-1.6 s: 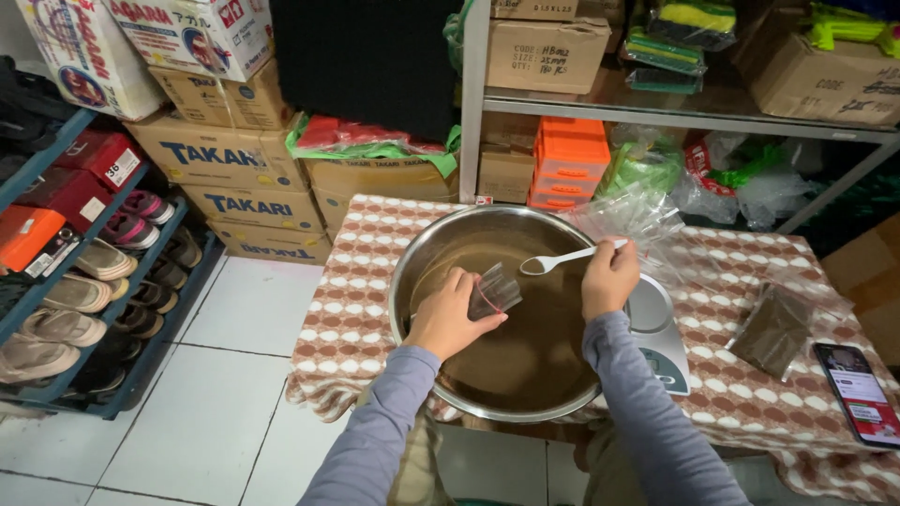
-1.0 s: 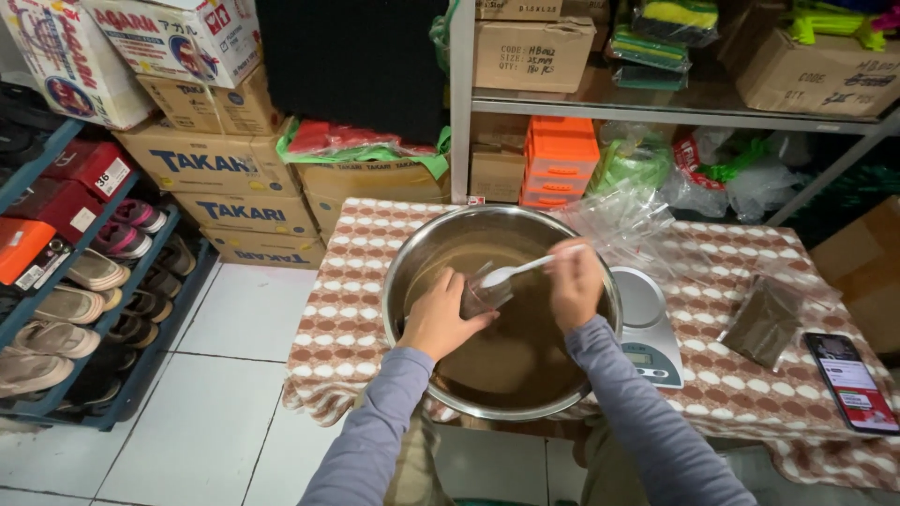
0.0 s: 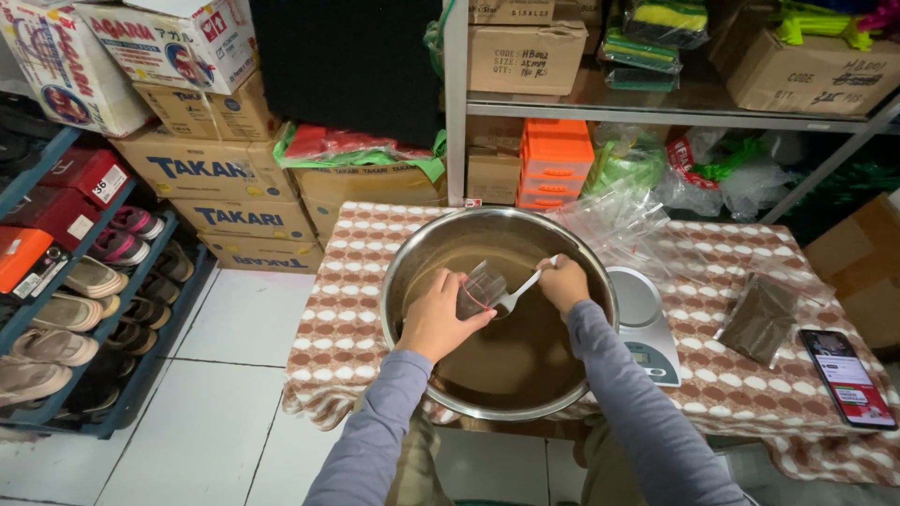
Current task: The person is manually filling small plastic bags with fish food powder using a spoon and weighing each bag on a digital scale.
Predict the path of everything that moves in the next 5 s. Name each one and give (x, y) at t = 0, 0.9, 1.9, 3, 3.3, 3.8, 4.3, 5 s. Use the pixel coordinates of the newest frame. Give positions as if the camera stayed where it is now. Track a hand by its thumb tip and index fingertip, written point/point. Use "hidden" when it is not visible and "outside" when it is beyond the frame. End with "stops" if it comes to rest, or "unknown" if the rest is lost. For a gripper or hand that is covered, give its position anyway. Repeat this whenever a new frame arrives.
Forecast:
white plastic spoon: (527, 284) (505, 273) (512, 293) (504, 276) (539, 256) (500, 306) (533, 281) (524, 269)
right hand: (544, 262)/(539, 268) (527, 255)/(518, 259) (519, 276)/(517, 287) (523, 258)/(515, 260) (584, 241)/(568, 244) (509, 288)/(517, 298) (546, 261)/(544, 267) (550, 250)/(542, 251)

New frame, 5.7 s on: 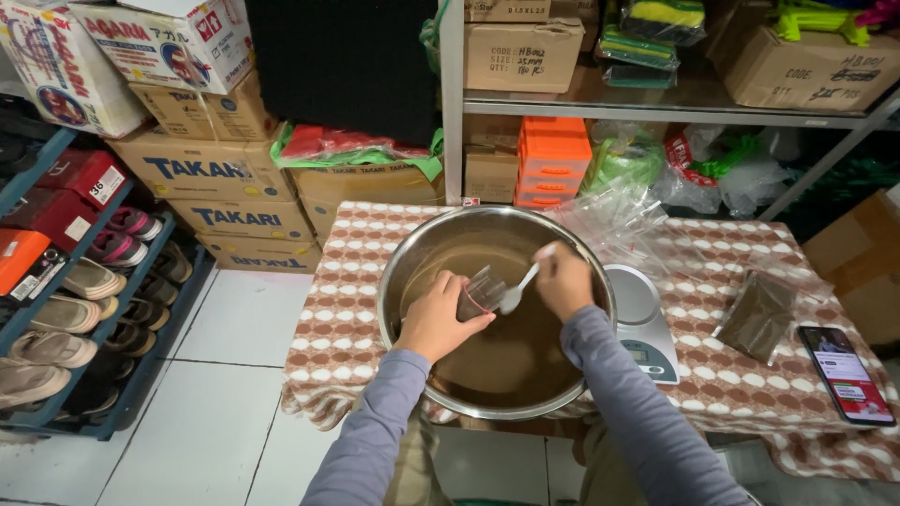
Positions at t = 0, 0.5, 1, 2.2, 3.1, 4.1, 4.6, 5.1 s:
white plastic spoon: (525, 281) (524, 291) (554, 258) (504, 294) (551, 258) (550, 255) (497, 302) (519, 291)
right hand: (544, 253)/(541, 259) (535, 263)/(540, 268) (589, 240)/(589, 249) (512, 276)/(515, 282) (588, 240)/(588, 250) (592, 235)/(586, 238) (505, 286)/(511, 296) (534, 271)/(532, 277)

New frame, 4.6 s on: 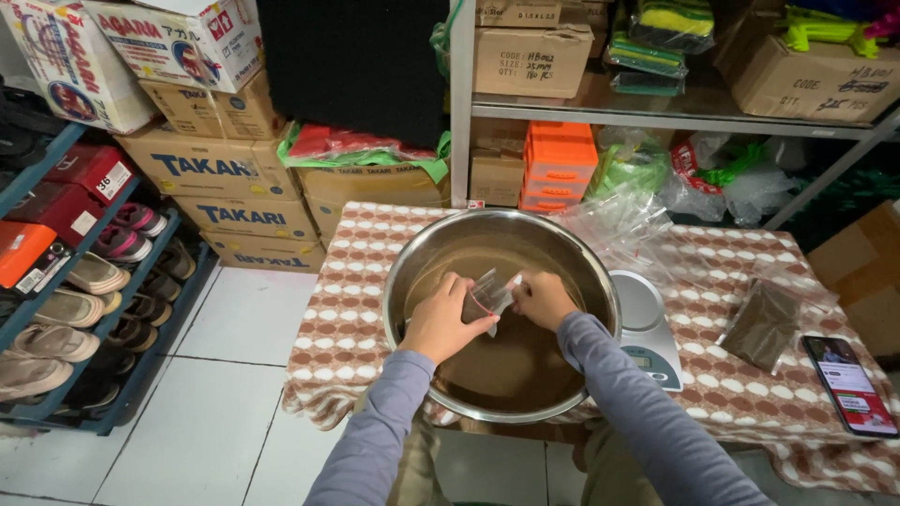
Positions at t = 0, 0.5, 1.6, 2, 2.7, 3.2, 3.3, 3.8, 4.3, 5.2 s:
white plastic spoon: (502, 305) (524, 295) (509, 278) (524, 292) (541, 283) (539, 266) (519, 275) (556, 256) (505, 312) (564, 265)
right hand: (510, 289)/(516, 299) (539, 275)/(537, 280) (532, 260)/(522, 262) (539, 268)/(541, 272) (557, 263)/(553, 267) (569, 249)/(558, 248) (544, 257)/(534, 256) (606, 244)/(586, 248) (515, 292)/(520, 300) (604, 248)/(602, 257)

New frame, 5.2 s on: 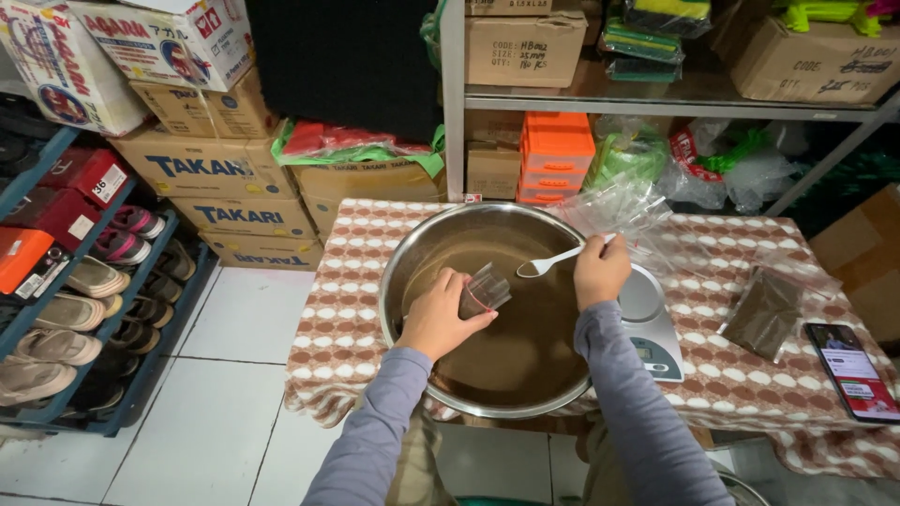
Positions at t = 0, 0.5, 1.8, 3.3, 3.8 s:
white plastic spoon: (561, 257) (527, 263) (519, 289) (532, 264) (517, 281)
small clear zip bag: (482, 291) (482, 291) (482, 292) (481, 288) (468, 279)
left hand: (493, 322)/(467, 287) (494, 321)/(467, 288) (494, 319)/(466, 286) (495, 318)/(468, 278) (483, 283)/(473, 251)
right hand: (600, 238)/(598, 248) (554, 245)/(543, 244) (528, 272)/(531, 280) (545, 243)/(541, 245) (510, 282)/(519, 258)

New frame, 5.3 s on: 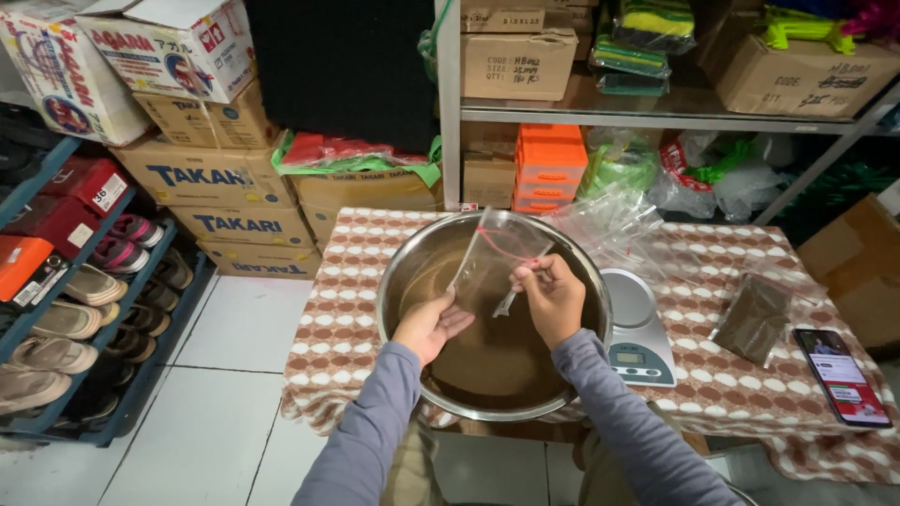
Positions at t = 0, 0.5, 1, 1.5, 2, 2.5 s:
small clear zip bag: (494, 263) (491, 263) (490, 262) (488, 266) (460, 264) (467, 289)
left hand: (455, 288)/(454, 296) (446, 280)/(449, 290) (446, 284)/(449, 293) (525, 299)/(456, 227) (486, 287)/(446, 234) (486, 320)/(461, 267)
right hand: (521, 267)/(527, 267) (519, 269)/(527, 270) (520, 270)/(526, 271) (506, 283)/(517, 282) (525, 261)/(534, 253) (519, 269)/(528, 280)

